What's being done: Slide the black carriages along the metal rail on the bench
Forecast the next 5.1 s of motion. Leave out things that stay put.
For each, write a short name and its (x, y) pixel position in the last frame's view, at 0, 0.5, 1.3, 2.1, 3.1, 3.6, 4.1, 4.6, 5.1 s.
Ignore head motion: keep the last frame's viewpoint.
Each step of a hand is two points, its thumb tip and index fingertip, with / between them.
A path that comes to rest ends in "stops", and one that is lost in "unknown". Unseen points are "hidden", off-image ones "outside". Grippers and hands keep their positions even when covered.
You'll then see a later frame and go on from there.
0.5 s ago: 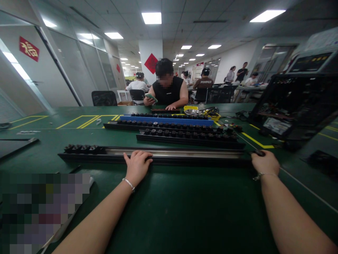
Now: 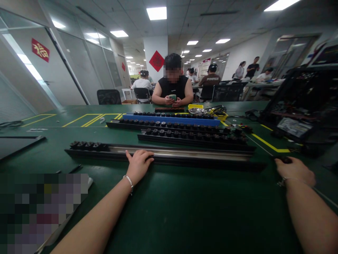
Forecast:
black carriage block: (105, 147) (105, 147) (105, 147) (104, 146) (109, 147) (111, 147) (113, 147) (115, 147) (117, 146)
left hand: (151, 158)/(153, 156) (131, 148)/(127, 144) (113, 149)/(109, 147) (112, 148)/(110, 145) (112, 149)/(113, 146) unknown
right hand: (275, 159)/(285, 160) (269, 148)/(269, 150) (235, 155)/(231, 158) (237, 156)/(233, 158) stops

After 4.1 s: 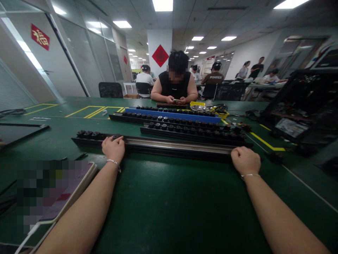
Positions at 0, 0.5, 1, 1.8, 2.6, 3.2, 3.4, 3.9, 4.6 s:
black carriage block: (117, 137) (119, 137) (121, 137) (124, 137) (126, 138) (128, 138) (129, 138) (131, 138) (133, 139)

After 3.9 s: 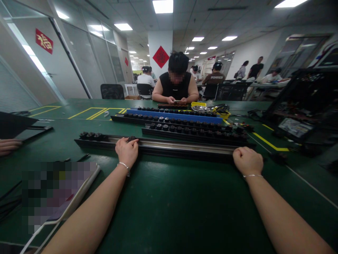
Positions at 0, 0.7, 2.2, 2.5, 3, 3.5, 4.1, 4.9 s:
black carriage block: (132, 139) (135, 140) (140, 140) (140, 140) (142, 141) (144, 141) (145, 141) (148, 141)
left hand: (134, 142)/(136, 141) (137, 143)/(139, 141) (143, 144)/(146, 142) (144, 144)/(147, 142) (145, 145)/(148, 142) (146, 145)/(149, 142) (148, 146)/(151, 142) (149, 146)/(153, 143)

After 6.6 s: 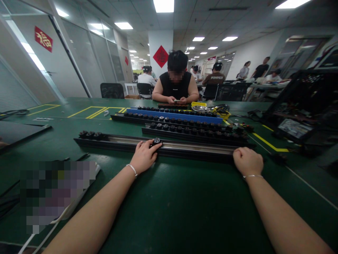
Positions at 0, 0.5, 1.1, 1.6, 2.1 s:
black carriage block: (157, 142) (159, 142) (162, 142) (163, 143) (166, 143)
left hand: (155, 153)/(161, 144) (156, 154)/(162, 145) (160, 158)/(165, 146) stops
right hand: (238, 151)/(234, 155) (238, 151)/(234, 155) (238, 151)/(234, 155) (229, 150)/(227, 150) (187, 153)/(185, 148)

